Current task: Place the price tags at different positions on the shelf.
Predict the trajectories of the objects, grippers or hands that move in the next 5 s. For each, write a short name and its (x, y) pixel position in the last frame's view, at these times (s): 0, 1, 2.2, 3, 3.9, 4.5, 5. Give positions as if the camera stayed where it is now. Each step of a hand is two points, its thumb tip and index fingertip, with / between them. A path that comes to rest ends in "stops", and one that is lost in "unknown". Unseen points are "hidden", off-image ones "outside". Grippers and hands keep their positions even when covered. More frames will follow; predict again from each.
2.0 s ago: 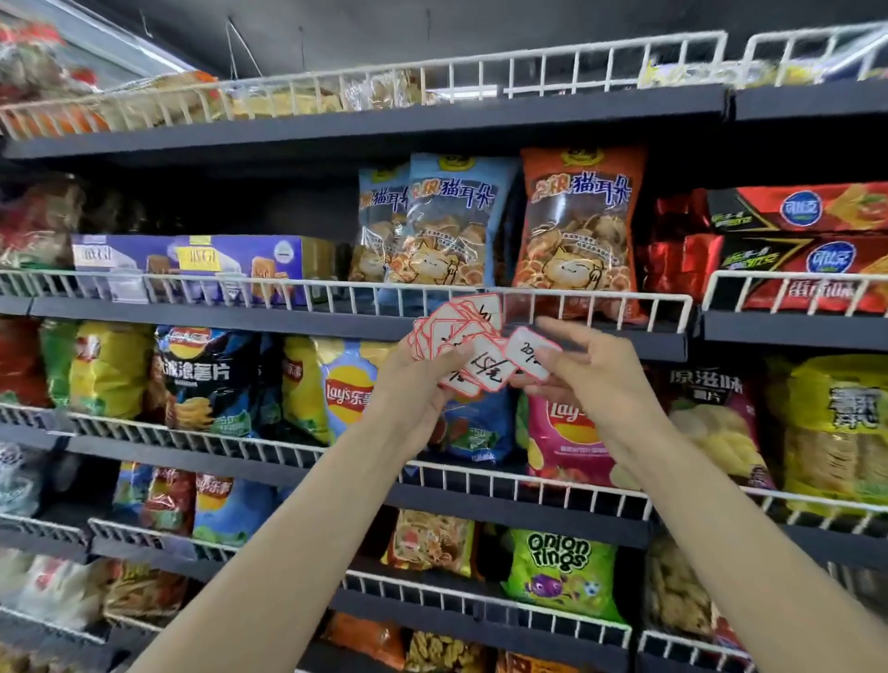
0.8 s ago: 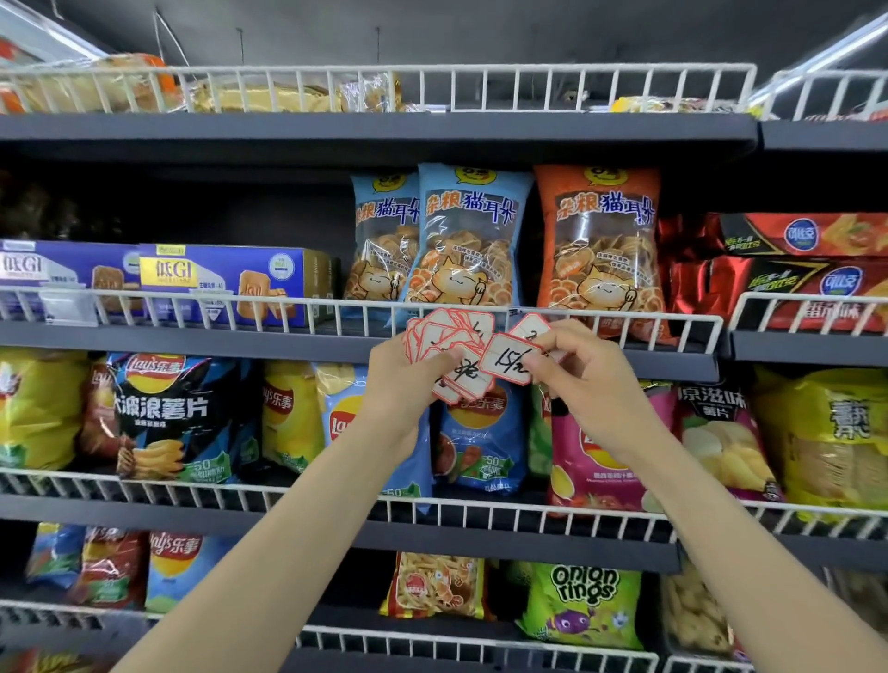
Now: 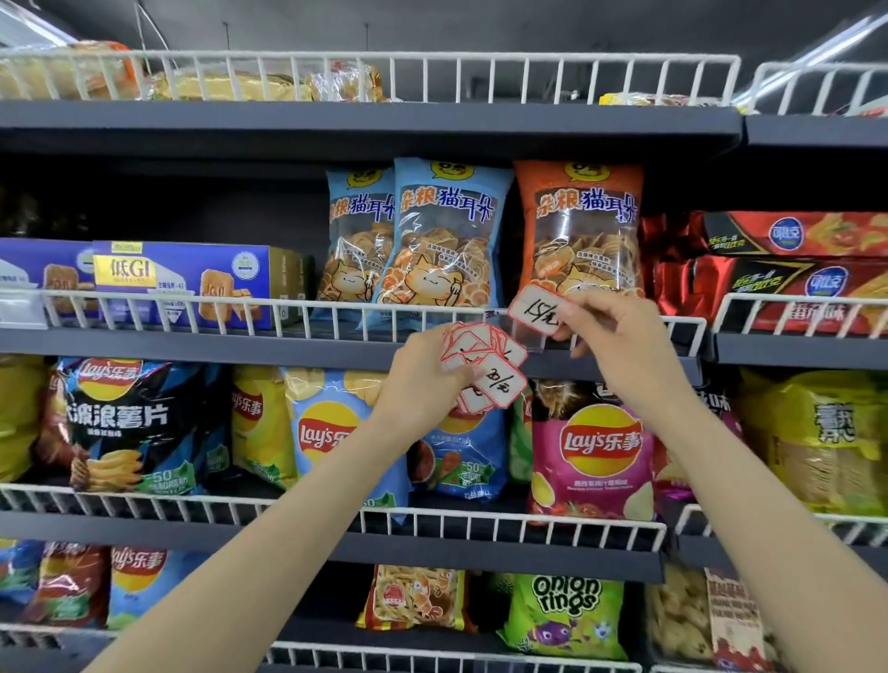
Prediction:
bunch of red-bordered price tags: (475, 359) (477, 376) (482, 365) (428, 329) outside outside outside
price tag marked 15: (541, 311) (515, 324) (515, 333) hidden hidden hidden hidden
price tag marked 20: (499, 380) (497, 400) (507, 392) (483, 336) outside outside outside
left hand: (486, 363)/(488, 347) (482, 383)/(488, 321) (490, 374)/(486, 313) (445, 337)/(436, 315) outside outside outside
right hand: (561, 304)/(546, 313) (524, 297)/(518, 298) (544, 329)/(528, 309) (479, 330)/(475, 336) outside (7, 296)/(4, 288) outside

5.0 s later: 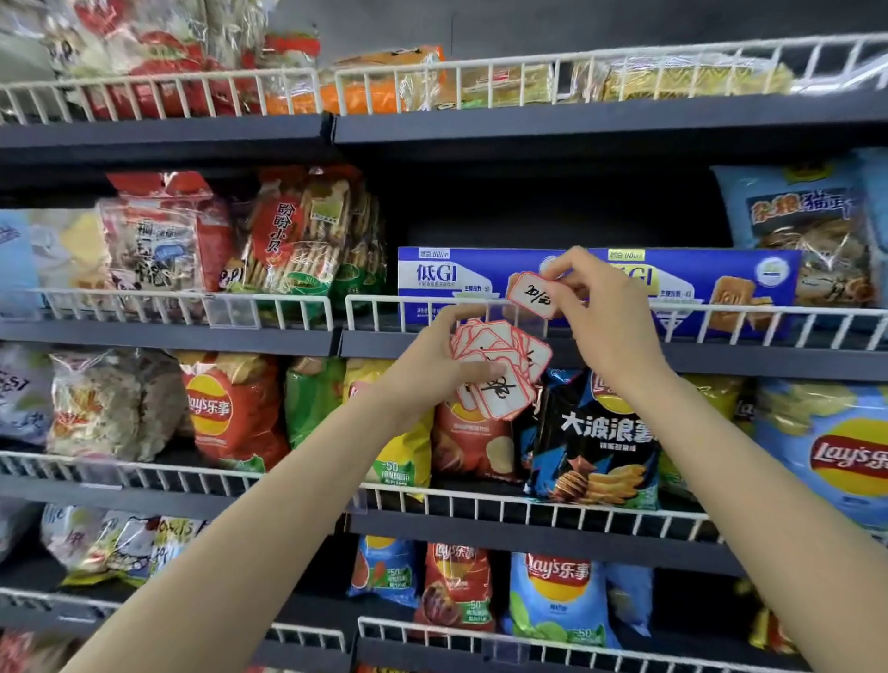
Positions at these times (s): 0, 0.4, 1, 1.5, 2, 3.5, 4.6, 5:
bunch of red-bordered price tags: (498, 364) (481, 375) (472, 374) (473, 372) (474, 364) (15, 369) (35, 338) (9, 330)
price tag marked 20: (534, 294) (516, 294) (512, 321) (509, 325) (507, 322) (222, 329) hidden hidden
left hand: (507, 371)/(489, 313) (486, 381)/(488, 320) (480, 377)/(488, 316) (480, 375)/(488, 315) (481, 367)/(489, 304) (30, 366)/(44, 348) (31, 334)/(42, 318) (14, 327)/(9, 306)
right hand: (551, 278)/(545, 276) (527, 270)/(524, 272) (521, 290)/(520, 288) (516, 308)/(518, 287) (548, 359)/(536, 312) (33, 373)/(31, 366) (33, 331)/(54, 362) (86, 330)/(86, 328)

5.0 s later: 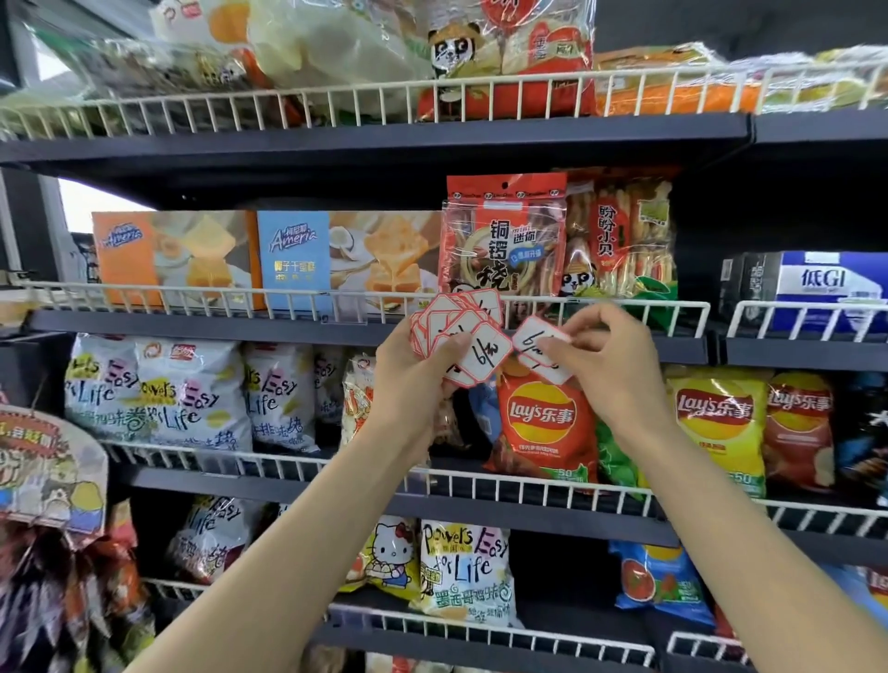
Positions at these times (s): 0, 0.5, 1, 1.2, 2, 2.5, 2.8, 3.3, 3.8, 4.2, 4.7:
bunch of red-bordered price tags: (461, 336) (459, 328) (468, 313) (460, 311) (461, 325) (439, 331) (450, 335) (436, 334) (433, 331) (442, 335) (431, 338)
left hand: (468, 333)/(460, 311) (474, 331)/(470, 310) (485, 319)/(476, 302) (466, 319)/(466, 305) (471, 335)/(471, 312) (451, 337)/(443, 313) (458, 334)/(458, 315) (439, 325)/(437, 311) (446, 345)/(440, 319) (461, 358)/(450, 324) (439, 340)/(432, 320)
right hand: (539, 336)/(561, 335) (501, 340)/(516, 353) (487, 330)/(488, 355) (489, 340)/(495, 355) (477, 340)/(489, 350) (518, 329)/(504, 326) (464, 342)/(475, 351) (492, 328)/(482, 344) (494, 355)/(481, 334) (458, 351)/(474, 361) (500, 347)/(509, 328)

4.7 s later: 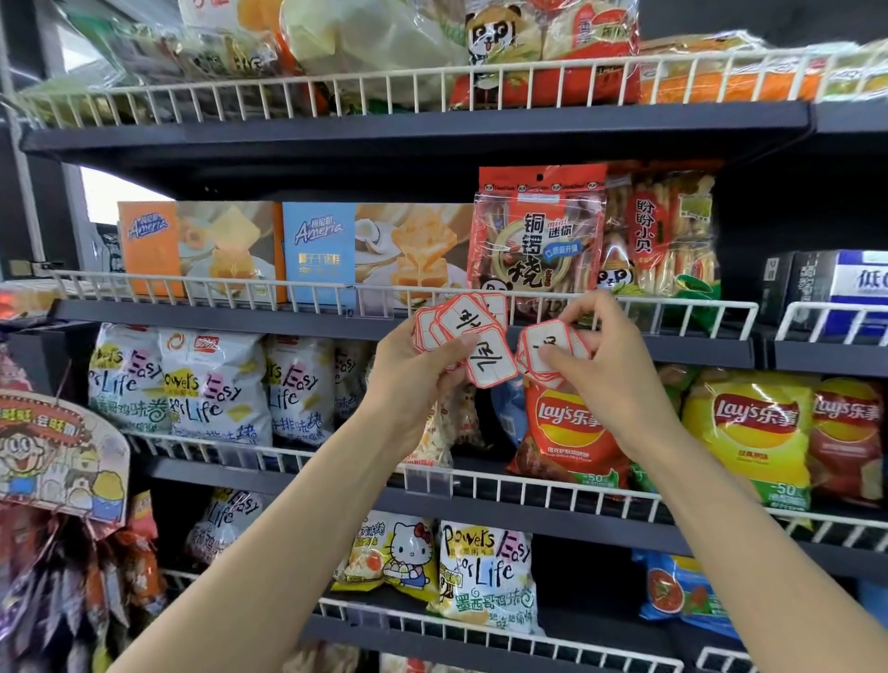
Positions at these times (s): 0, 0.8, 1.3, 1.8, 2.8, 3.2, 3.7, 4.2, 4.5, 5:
bunch of red-bordered price tags: (465, 334) (452, 327) (456, 322) (472, 337) (458, 337) (502, 366) (516, 347) (603, 355) (628, 358) (648, 356)
price tag marked 12: hidden hidden hidden hidden hidden (546, 329) (565, 336) (671, 304) (670, 286) (657, 280)
left hand: (474, 336)/(467, 315) (464, 333)/(457, 313) (462, 322)/(463, 306) (492, 359)/(478, 319) (470, 343)/(466, 323) (509, 371)/(512, 355) (520, 350)/(508, 329) (602, 350)/(583, 308) (627, 359)/(600, 307) (648, 356)/(601, 297)
right hand: (538, 346)/(550, 325) (524, 353)/(526, 334) (504, 343)/(512, 356) (489, 334)/(500, 347) (508, 343)/(517, 354) (537, 326)/(547, 318) (562, 331)/(557, 333) (667, 307)/(686, 282) (664, 285)/(654, 270) (661, 270)/(647, 267)

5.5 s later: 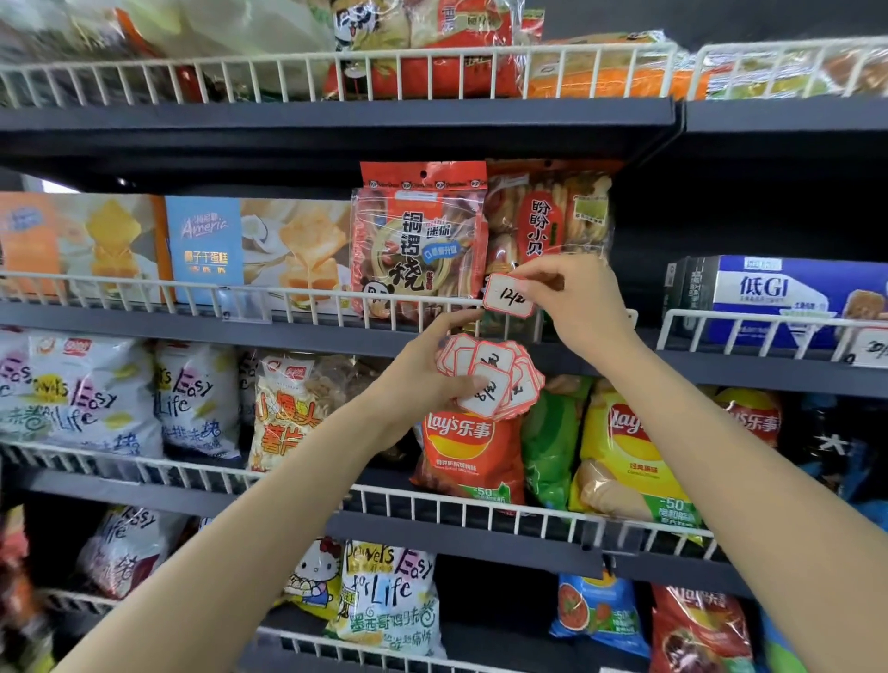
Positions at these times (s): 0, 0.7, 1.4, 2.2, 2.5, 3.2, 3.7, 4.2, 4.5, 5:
bunch of red-bordered price tags: (491, 375) (486, 377) (486, 374) (437, 332) (343, 345) (79, 348) (64, 347) (72, 358) (79, 355) (69, 356)
price tag marked 12: (509, 296) (508, 312) (509, 326) (498, 326) (493, 325) hidden hidden hidden hidden hidden
left hand: (484, 383)/(490, 317) (480, 390)/(491, 323) (483, 386)/(489, 323) (437, 338)/(429, 306) (346, 354)/(345, 329) (72, 344)/(92, 343) (51, 341)/(68, 334) (64, 361)/(67, 346) (60, 355)/(59, 342) (63, 356)/(75, 343)
right hand: (521, 277)/(507, 272) (518, 287)/(517, 288) (529, 318)/(526, 309) (480, 312)/(474, 315) (356, 355)/(362, 348) (99, 371)/(81, 349) (149, 327)/(134, 292) (80, 367)/(90, 366) (110, 372)/(113, 358) (64, 331)/(79, 357)

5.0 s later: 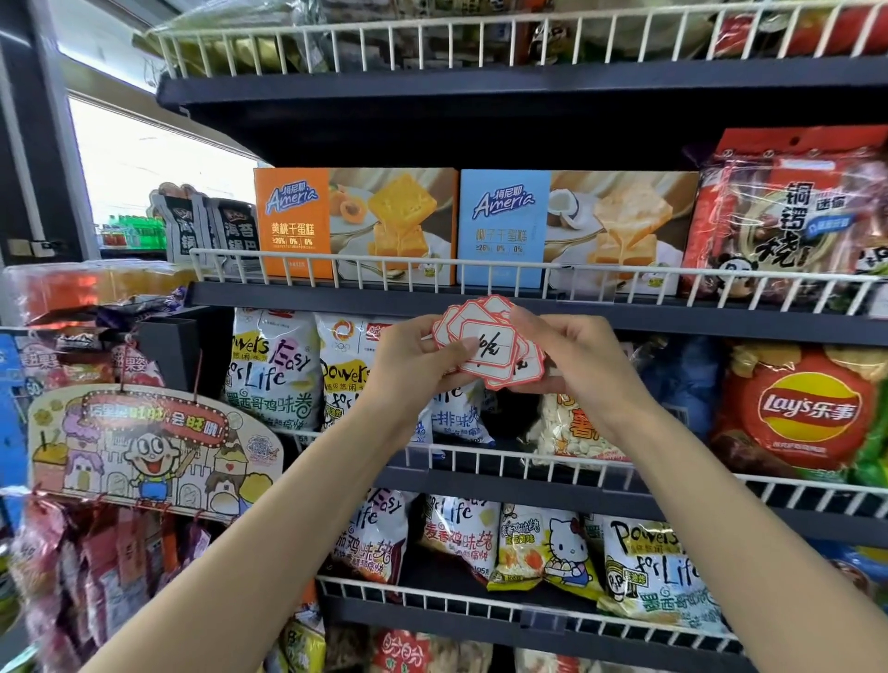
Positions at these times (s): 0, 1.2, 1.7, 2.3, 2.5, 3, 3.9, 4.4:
bunch of red-bordered price tags: (488, 341) (488, 355) (503, 371) (504, 359) stops
left hand: (475, 341)/(477, 327) (446, 324)/(472, 343) (457, 336)/(469, 374) (419, 322)/(436, 331) (430, 329)/(445, 327) (465, 333)/(464, 357) (453, 319)/(461, 358) (451, 312)/(445, 367)
right hand: (510, 315)/(496, 341) (500, 339)/(494, 340) (494, 358)/(495, 350) (507, 359)/(507, 348) (502, 356)/(503, 344) (497, 360)/(510, 343) (499, 361)/(518, 344) (489, 355)/(508, 337)

